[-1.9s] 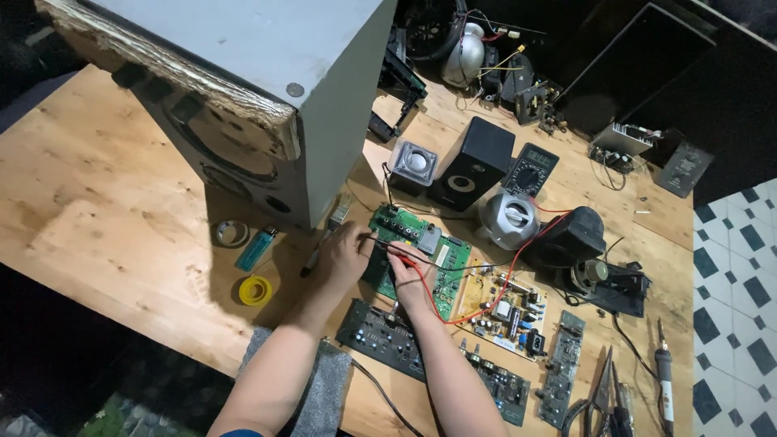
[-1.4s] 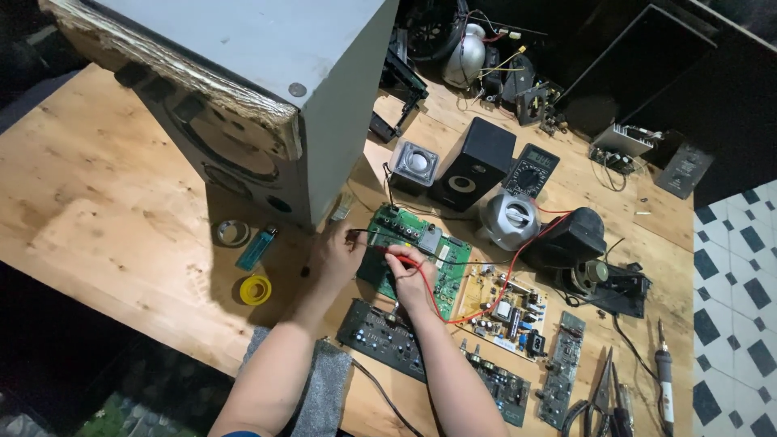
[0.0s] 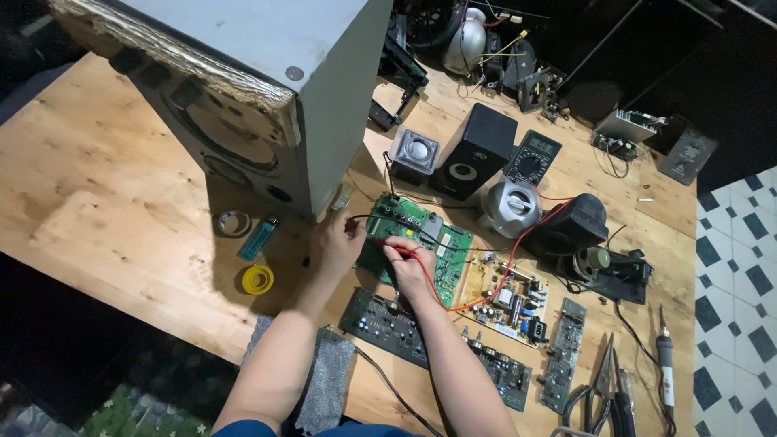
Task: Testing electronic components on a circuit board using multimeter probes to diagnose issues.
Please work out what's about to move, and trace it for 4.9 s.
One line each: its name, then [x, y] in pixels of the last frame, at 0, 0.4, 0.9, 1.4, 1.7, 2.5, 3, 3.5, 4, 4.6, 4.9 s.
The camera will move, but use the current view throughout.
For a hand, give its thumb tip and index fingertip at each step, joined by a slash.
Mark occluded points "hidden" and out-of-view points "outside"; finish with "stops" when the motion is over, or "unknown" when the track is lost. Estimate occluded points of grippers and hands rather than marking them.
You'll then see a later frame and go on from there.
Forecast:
left hand: [362, 223]/[354, 227] [360, 222]/[354, 228] [359, 222]/[355, 233] [355, 224]/[352, 233] [356, 224]/[353, 235] [366, 228]/[360, 239] stops

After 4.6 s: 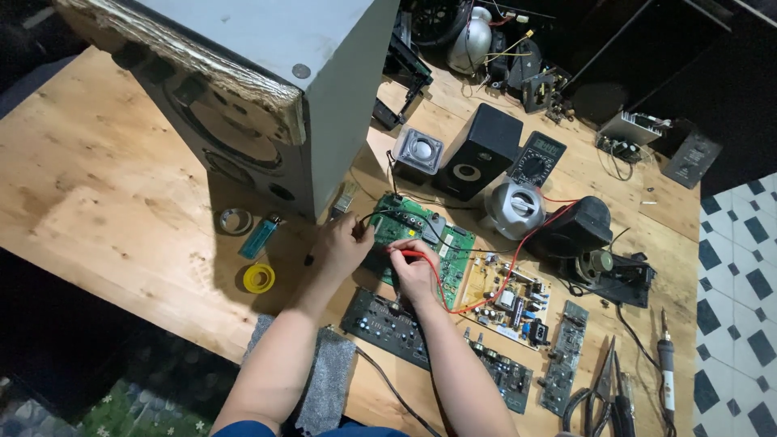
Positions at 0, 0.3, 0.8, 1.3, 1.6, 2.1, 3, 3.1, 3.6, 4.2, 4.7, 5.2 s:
left hand: [367, 225]/[358, 240] [365, 225]/[359, 241] [367, 224]/[360, 236] [373, 226]/[363, 238] [370, 225]/[361, 238] [373, 225]/[363, 239] [373, 228]/[369, 241] [375, 228]/[365, 239] [376, 226]/[367, 241] [383, 232]/[369, 243] [380, 234]/[369, 243] [376, 229]/[367, 245]
right hand: [392, 250]/[391, 248] [393, 250]/[392, 247] [408, 243]/[406, 240] [396, 250]/[399, 244] [397, 249]/[401, 242] [394, 250]/[397, 243] [399, 254]/[400, 250] stops

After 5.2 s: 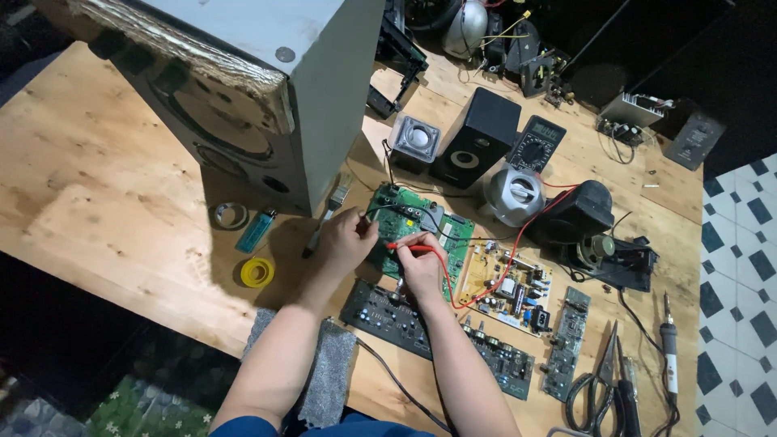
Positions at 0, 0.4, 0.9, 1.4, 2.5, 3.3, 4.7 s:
red multimeter probe: [409, 248] [408, 247] [408, 248] [409, 248] [414, 235] [407, 226] [403, 255]
right hand: [401, 244]/[400, 244] [399, 244]/[398, 245] [396, 244]/[396, 246] [398, 245]/[398, 245] [410, 235]/[409, 231] [396, 225]/[390, 217] [390, 255]/[390, 248]

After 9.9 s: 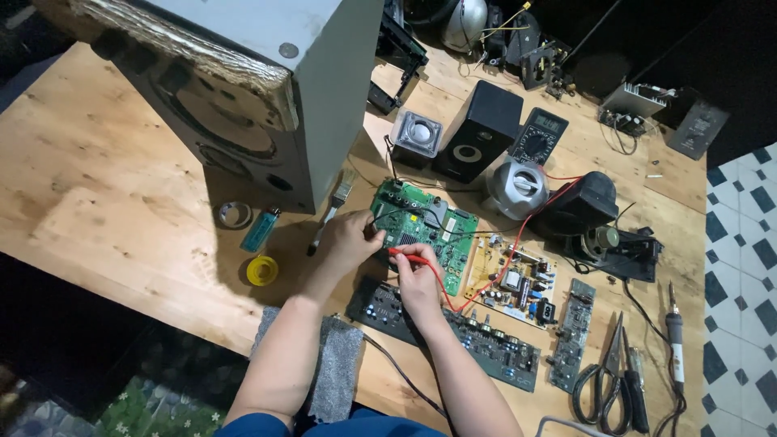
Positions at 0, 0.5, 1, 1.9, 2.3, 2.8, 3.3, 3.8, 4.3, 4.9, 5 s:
left hand: [382, 232]/[367, 236] [383, 233]/[368, 238] [385, 234]/[370, 238] [386, 236]/[371, 240] [387, 237]/[373, 239] [387, 237]/[374, 241] [387, 239]/[374, 242] [390, 237]/[375, 241] [390, 240]/[376, 241] [392, 246]/[378, 246] [392, 247]/[378, 247]
right hand: [400, 253]/[402, 251] [396, 253]/[398, 252] [398, 263]/[396, 260] [396, 264]/[394, 262] [396, 264]/[395, 262] [399, 264]/[398, 262] [399, 265]/[397, 264] [401, 264]/[400, 264] stops

